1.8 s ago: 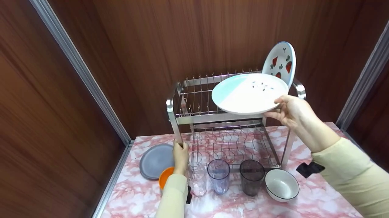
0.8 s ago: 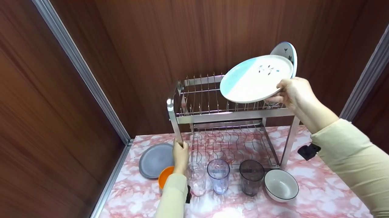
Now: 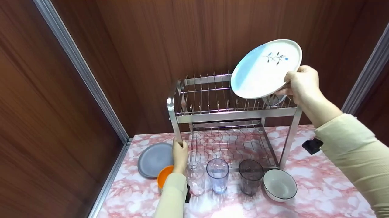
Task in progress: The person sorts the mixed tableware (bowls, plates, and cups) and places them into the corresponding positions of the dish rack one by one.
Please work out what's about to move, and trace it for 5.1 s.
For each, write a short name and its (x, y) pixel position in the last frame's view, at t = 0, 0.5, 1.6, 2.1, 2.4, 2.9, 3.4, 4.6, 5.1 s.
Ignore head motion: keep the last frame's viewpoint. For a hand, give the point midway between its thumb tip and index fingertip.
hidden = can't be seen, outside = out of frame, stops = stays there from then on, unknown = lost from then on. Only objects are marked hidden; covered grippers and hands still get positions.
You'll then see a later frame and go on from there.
white and blue plate with leaf pattern: (266, 69) (276, 63) (274, 66) (272, 70) (271, 72) (268, 73) stops
right hand: (291, 76) (297, 70) (295, 70) (291, 70) (289, 71) (284, 73) (281, 76) (280, 87) (299, 100)

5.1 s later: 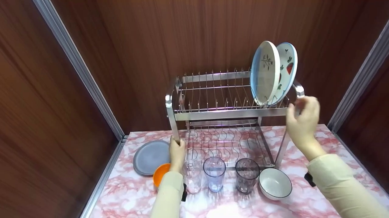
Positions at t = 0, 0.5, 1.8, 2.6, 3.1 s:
left hand: (184, 137) (184, 136) (185, 138) (135, 161) (135, 175)
right hand: (298, 100) (297, 116) (285, 132) stops

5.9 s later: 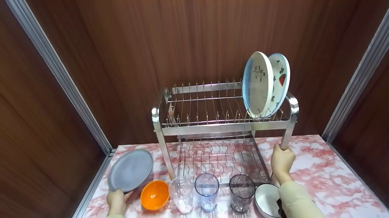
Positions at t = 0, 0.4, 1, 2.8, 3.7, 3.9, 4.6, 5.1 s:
gray plate: hidden (125, 175) (127, 185) (170, 187) (193, 181) (202, 180) (219, 177) (233, 171)

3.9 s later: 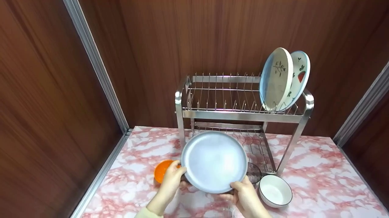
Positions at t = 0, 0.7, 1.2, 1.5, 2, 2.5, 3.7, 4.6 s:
gray plate: (214, 162) (229, 161) (243, 157) (249, 154) (257, 142) (261, 121) (253, 87) (272, 72)
left hand: (190, 162) (183, 141) (189, 136) stops
right hand: (235, 174) (250, 174) (266, 172) (273, 170) (279, 157) (285, 132) (277, 94) (293, 82)

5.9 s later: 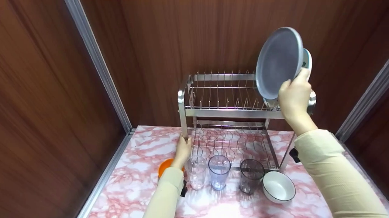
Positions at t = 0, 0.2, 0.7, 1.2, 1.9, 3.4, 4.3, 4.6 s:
gray plate: (279, 64) (275, 69) (271, 72) (267, 74) (268, 75) stops
right hand: (297, 74) (294, 77) (288, 80) (283, 78) (282, 76) (283, 74) (284, 75) (283, 79)

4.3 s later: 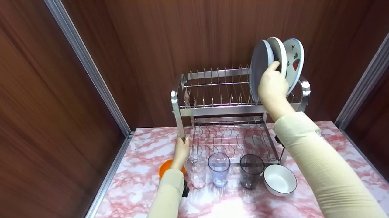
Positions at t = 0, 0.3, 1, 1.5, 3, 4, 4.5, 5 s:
right hand: (277, 68) (275, 71) (275, 77) (273, 81) (304, 138) (268, 169) (257, 172) (251, 176)

